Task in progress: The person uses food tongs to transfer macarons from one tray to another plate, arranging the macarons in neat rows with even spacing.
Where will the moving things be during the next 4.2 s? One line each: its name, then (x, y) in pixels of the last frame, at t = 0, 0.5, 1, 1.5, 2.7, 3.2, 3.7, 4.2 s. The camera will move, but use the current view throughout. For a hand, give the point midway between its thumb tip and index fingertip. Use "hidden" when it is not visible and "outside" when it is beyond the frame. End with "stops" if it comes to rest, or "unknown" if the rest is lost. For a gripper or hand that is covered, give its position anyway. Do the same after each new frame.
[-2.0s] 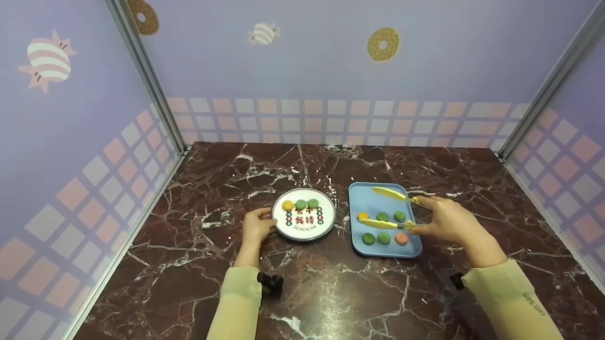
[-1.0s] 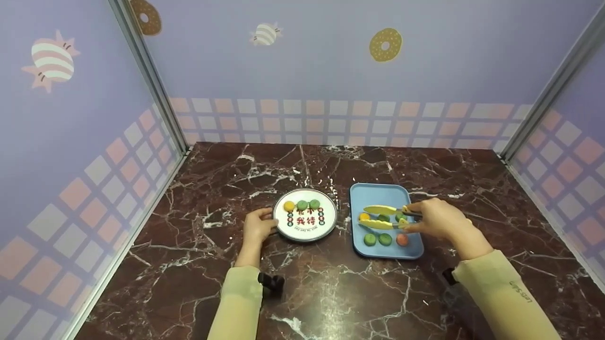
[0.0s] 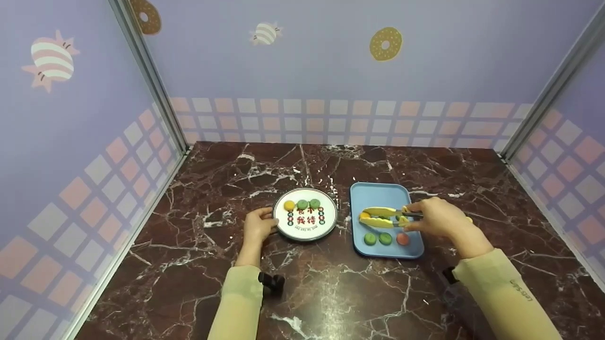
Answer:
yellow food tongs: (405, 218) (403, 212) (389, 208) (362, 206) (324, 211) (325, 210) (325, 209) (344, 207)
yellow macaron: (364, 216) (362, 211) (347, 207) (320, 206) (289, 214) stops
right hand: (399, 216) (400, 211) (384, 207) (357, 205) (322, 212) (320, 211) (323, 211) (340, 204)

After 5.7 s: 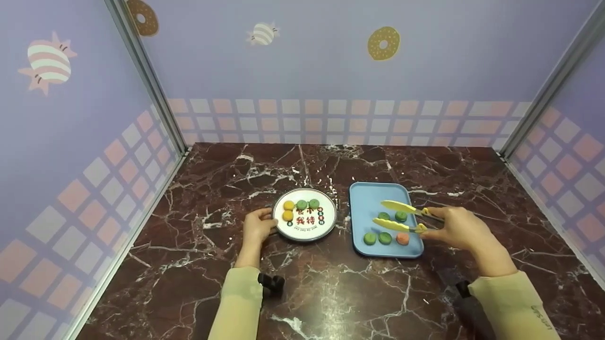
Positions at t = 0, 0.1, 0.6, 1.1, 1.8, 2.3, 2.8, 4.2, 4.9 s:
yellow food tongs: (423, 220) (422, 220) (423, 221) (423, 221) (424, 220) (424, 220) (418, 216) (362, 210) (341, 212)
green macaron: (383, 216) (383, 216) (383, 216) (383, 216) (383, 216) (383, 216) (376, 211) (323, 208) (305, 212)
right hand: (419, 218) (419, 219) (420, 219) (418, 219) (418, 219) (419, 218) (414, 214) (357, 208) (337, 210)

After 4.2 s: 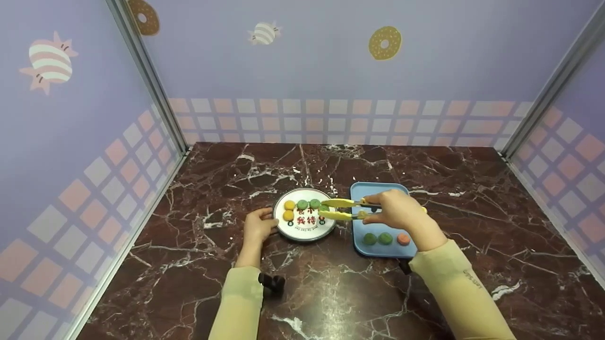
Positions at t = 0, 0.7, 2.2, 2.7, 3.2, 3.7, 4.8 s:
yellow food tongs: (363, 210) (341, 211) (341, 211) (355, 209) (379, 212) (405, 213) (440, 226)
green macaron: (323, 208) (305, 211) stops
right hand: (358, 208) (338, 209) (337, 210) (352, 208) (375, 210) (401, 211) (433, 223)

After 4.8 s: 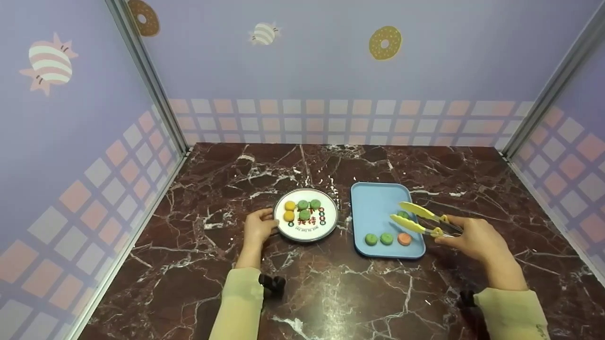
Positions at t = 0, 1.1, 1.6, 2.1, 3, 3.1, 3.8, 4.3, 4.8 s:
yellow food tongs: (441, 226) (441, 226) (442, 225) (439, 225) (412, 219) (407, 218) (371, 212) (356, 213) (353, 214)
green macaron: (402, 215) (402, 215) (402, 214) (399, 213) (370, 212) (367, 211) (331, 209) (318, 212) (317, 213)
right hand: (434, 224) (435, 225) (436, 225) (434, 224) (407, 217) (402, 216) (366, 211) (352, 212) (350, 213)

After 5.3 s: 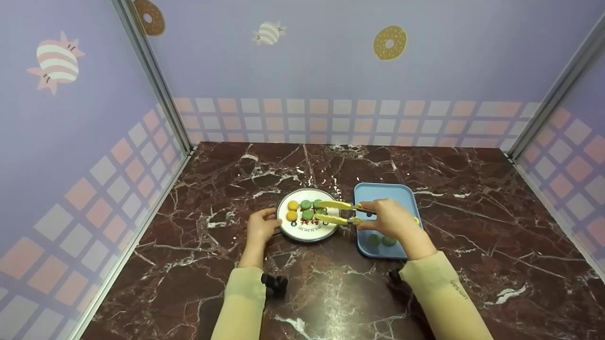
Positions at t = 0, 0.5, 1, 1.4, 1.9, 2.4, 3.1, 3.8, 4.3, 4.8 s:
yellow food tongs: (357, 213) (381, 221) (407, 228) (428, 234) (422, 240) (419, 239) (415, 235) (416, 236) (416, 234) (411, 228)
green macaron: (373, 241) (373, 241) (373, 241) (373, 241) (373, 241) (373, 241) (373, 241) (374, 237) (374, 235) (368, 229)
right hand: (354, 214) (376, 221) (402, 226) (422, 232) (418, 239) (414, 237) (409, 236) (410, 235) (411, 233) (402, 228)

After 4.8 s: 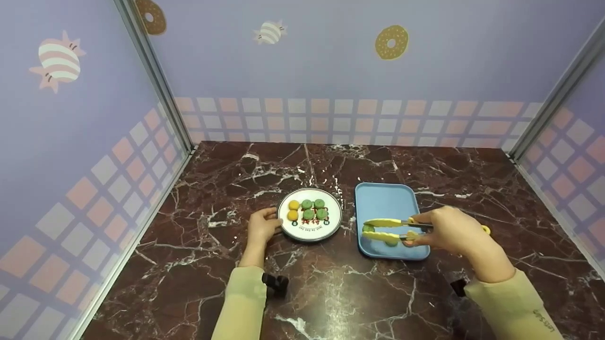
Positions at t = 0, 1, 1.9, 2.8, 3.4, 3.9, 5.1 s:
yellow food tongs: (412, 229) (354, 216) (333, 220) (333, 219) (349, 220) (377, 224) (439, 243)
green macaron: (369, 229) (314, 219) (295, 223) stops
right hand: (403, 228) (350, 217) (328, 219) (330, 218) (345, 218) (371, 224) (433, 243)

